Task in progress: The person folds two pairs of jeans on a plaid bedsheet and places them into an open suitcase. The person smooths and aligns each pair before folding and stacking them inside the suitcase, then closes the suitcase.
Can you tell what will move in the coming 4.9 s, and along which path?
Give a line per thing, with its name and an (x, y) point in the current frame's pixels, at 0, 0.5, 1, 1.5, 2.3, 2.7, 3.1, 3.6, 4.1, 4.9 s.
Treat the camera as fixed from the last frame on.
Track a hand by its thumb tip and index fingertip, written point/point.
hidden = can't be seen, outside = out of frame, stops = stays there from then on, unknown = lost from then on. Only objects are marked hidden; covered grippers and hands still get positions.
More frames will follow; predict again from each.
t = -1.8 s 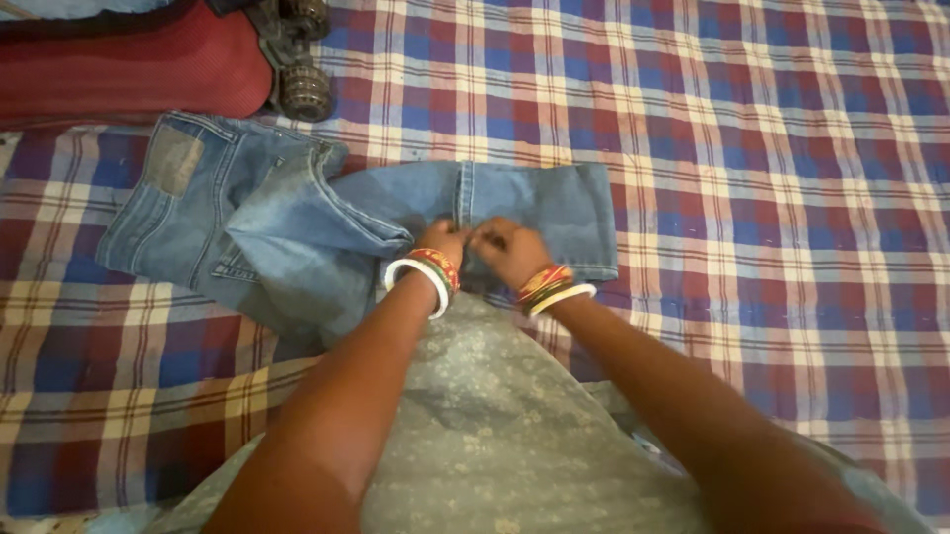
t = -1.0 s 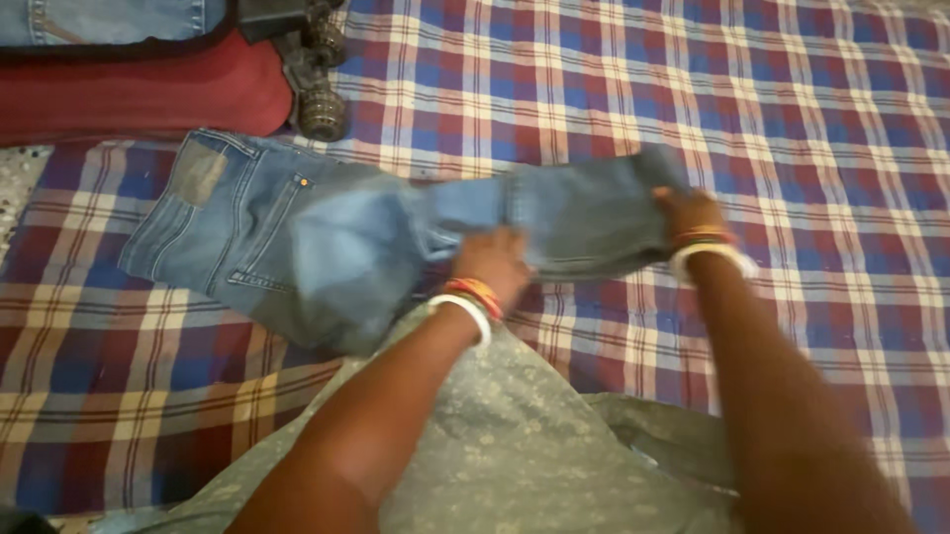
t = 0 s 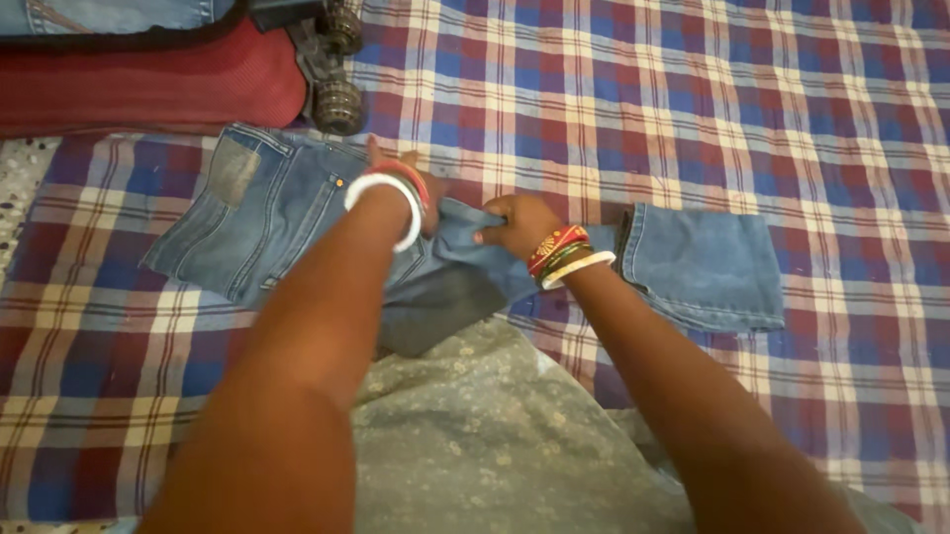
blue jeans with grey waist patch: (453, 260) (446, 193) (432, 241) (413, 240) (399, 236) (464, 235) (443, 233) (488, 252) (445, 250) (452, 246)
left hand: (418, 209)/(442, 171) (241, 103)/(239, 73) (354, 258)/(362, 213) (481, 287)/(478, 242) (507, 307)/(497, 255) (514, 311)/(508, 260) (477, 285)/(470, 241) (451, 281)/(432, 233) (386, 157)/(405, 142) (407, 213)/(416, 196)
right hand: (478, 243)/(485, 229) (518, 198)/(520, 178) (485, 254)/(483, 243) (555, 255)/(594, 233) (661, 228)/(700, 227) (773, 246)/(794, 246) (650, 207)/(675, 190) (465, 164)/(486, 144) (443, 203)/(441, 180) (449, 225)/(442, 190)

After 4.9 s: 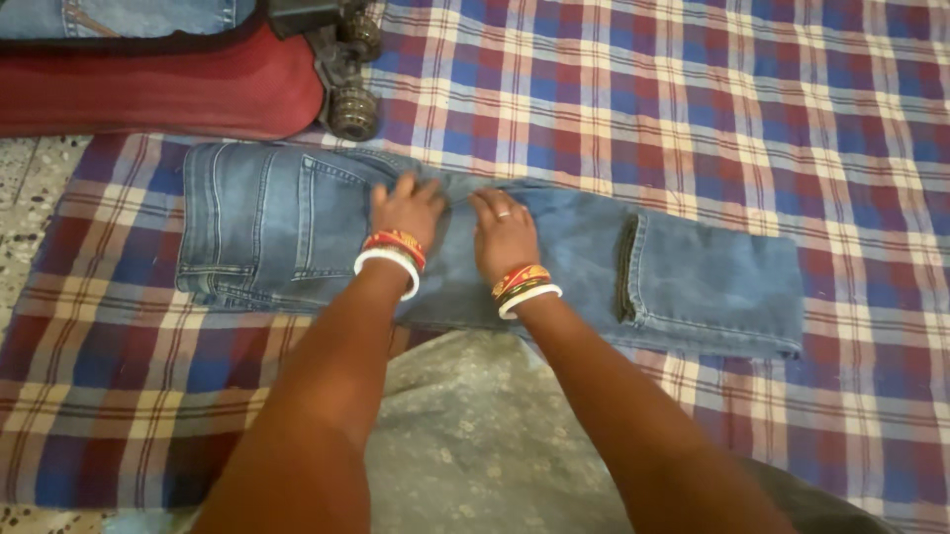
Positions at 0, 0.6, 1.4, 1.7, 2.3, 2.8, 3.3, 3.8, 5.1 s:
blue jeans with grey waist patch: (475, 252) (472, 245) (477, 246) (472, 248) (423, 238) (406, 232) (407, 240) (423, 237) (523, 246)
left hand: (431, 217)/(441, 200) (471, 252)/(449, 205) (476, 254)/(453, 209) (473, 258)/(450, 211) (470, 261)/(451, 214) (429, 263)/(438, 224) (492, 266)/(478, 213) (329, 253)/(269, 220) (578, 310)/(576, 255)
right hand: (473, 231)/(468, 195) (605, 235)/(630, 203) (611, 242)/(624, 238) (731, 268)/(761, 262) (562, 217)/(570, 199) (454, 228)/(454, 218) (456, 272)/(459, 222) (519, 253)/(554, 216) (586, 286)/(581, 255)

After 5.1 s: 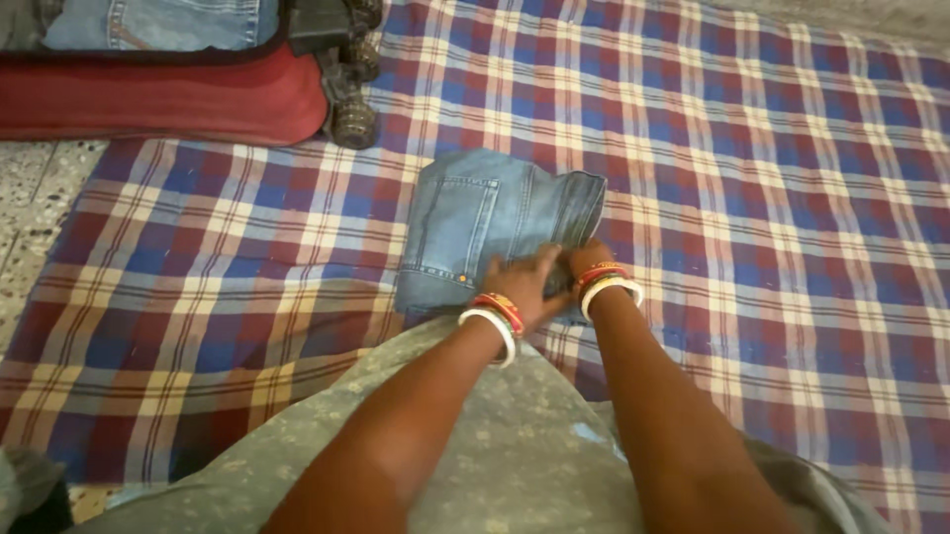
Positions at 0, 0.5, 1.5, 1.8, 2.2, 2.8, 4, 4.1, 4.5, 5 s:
blue jeans with grey waist patch: (502, 237) (507, 234) (518, 158) (496, 219) (494, 211) (496, 216) (502, 232) (503, 231) (474, 187) (349, 168)
left hand: (551, 294)/(549, 242) (538, 294)/(534, 256) (462, 96)/(477, 70) (464, 200)/(435, 181) (447, 228)/(416, 223) (468, 243)/(456, 208) (462, 223)/(437, 224) (459, 221)/(438, 218) (418, 183)/(402, 164) (255, 169)/(232, 136)
right hand: (564, 277)/(560, 247) (567, 244)/(600, 240) (584, 104)/(594, 57) (479, 197)/(504, 156) (520, 221)/(549, 192) (515, 237)/(534, 205) (558, 221)/(550, 234) (553, 222)/(546, 233) (541, 181)/(533, 194) (440, 147)/(437, 152)

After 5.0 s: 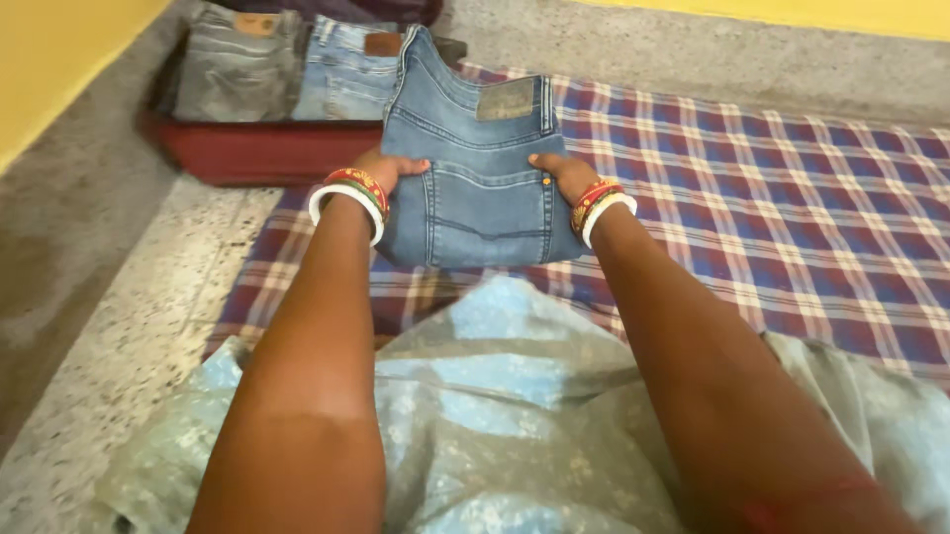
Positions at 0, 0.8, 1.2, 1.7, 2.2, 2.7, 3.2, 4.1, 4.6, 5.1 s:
blue jeans with grey waist patch: (475, 171) (251, 129) (210, 104) (243, 70) outside outside (301, 56) (273, 39) (297, 66) (300, 76)
left hand: (427, 163)/(407, 153) (184, 135)/(140, 156) (134, 63)/(67, 59) (202, 27)/outside outside outside (255, 81)/(223, 74) unknown
right hand: (534, 155)/(528, 166) (326, 102)/(331, 117) (299, 76)/(305, 91) (356, 62)/(369, 84) outside outside (368, 90)/(404, 84) (332, 71)/(335, 38) (317, 50)/(332, 26) (323, 48)/(334, 28)

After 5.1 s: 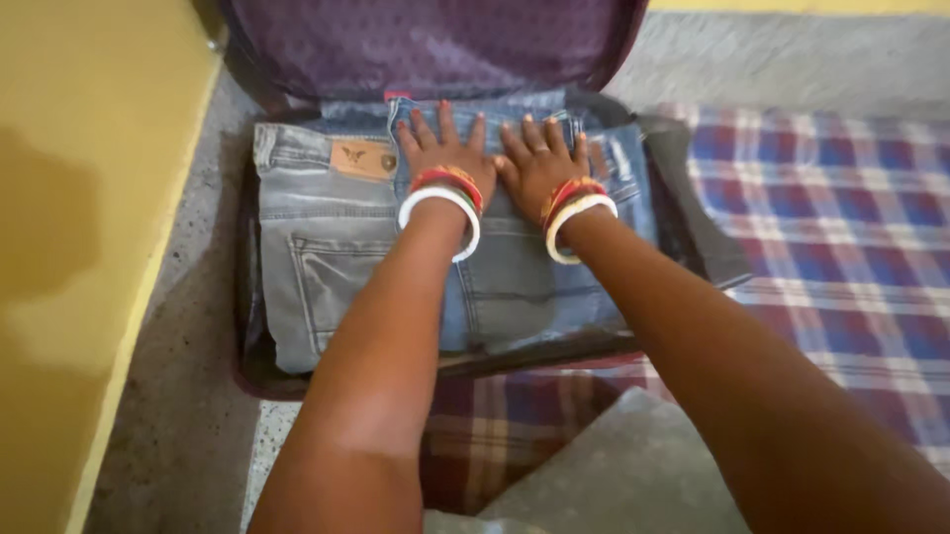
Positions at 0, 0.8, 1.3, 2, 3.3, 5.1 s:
blue jeans with grey waist patch: (497, 237) (490, 197) (508, 254) stops
red wheeled suitcase: (453, 208) (453, 208) (453, 208) (453, 208) (453, 208) (486, 101)
left hand: (487, 155)/(472, 113) (451, 143)/(443, 104) (369, 175)/(336, 143) (505, 163)/(476, 111) (509, 188)/(474, 124) unknown
right hand: (499, 159)/(504, 118) (488, 184)/(490, 140) (485, 203)/(481, 156) (513, 149)/(521, 98) (509, 78)/(519, 68) outside

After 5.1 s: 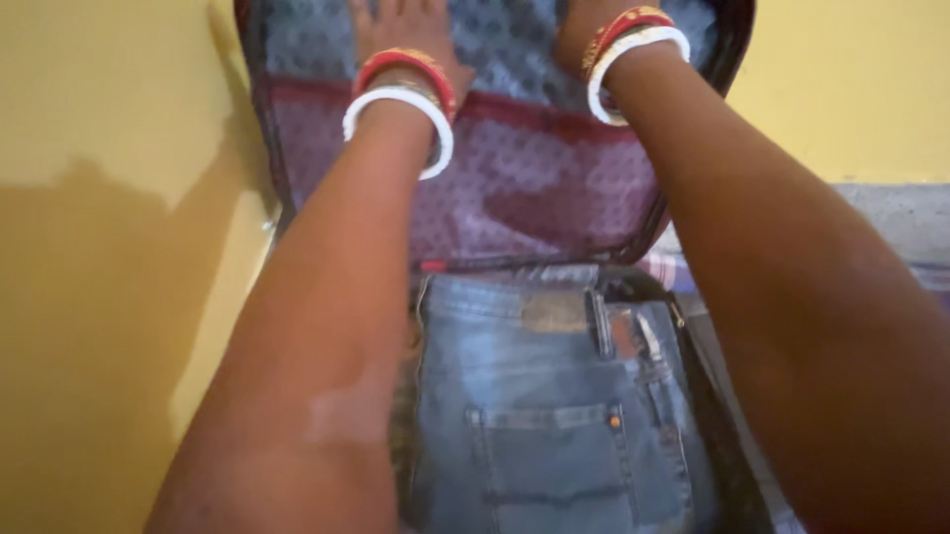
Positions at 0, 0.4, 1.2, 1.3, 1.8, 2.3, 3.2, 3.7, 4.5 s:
red wheeled suitcase: (497, 297) (487, 319) (544, 479) (551, 465) (553, 440) (526, 430) (530, 419) (522, 371) (542, 372)
right hand: (582, 36)/(584, 22) (578, 22)/outside (616, 211)/(628, 112) (608, 226)/(626, 129) (623, 342)/(612, 274) (600, 420)/(594, 414) (639, 406)/(652, 376) (694, 352)/(703, 368) (684, 352)/(710, 328)

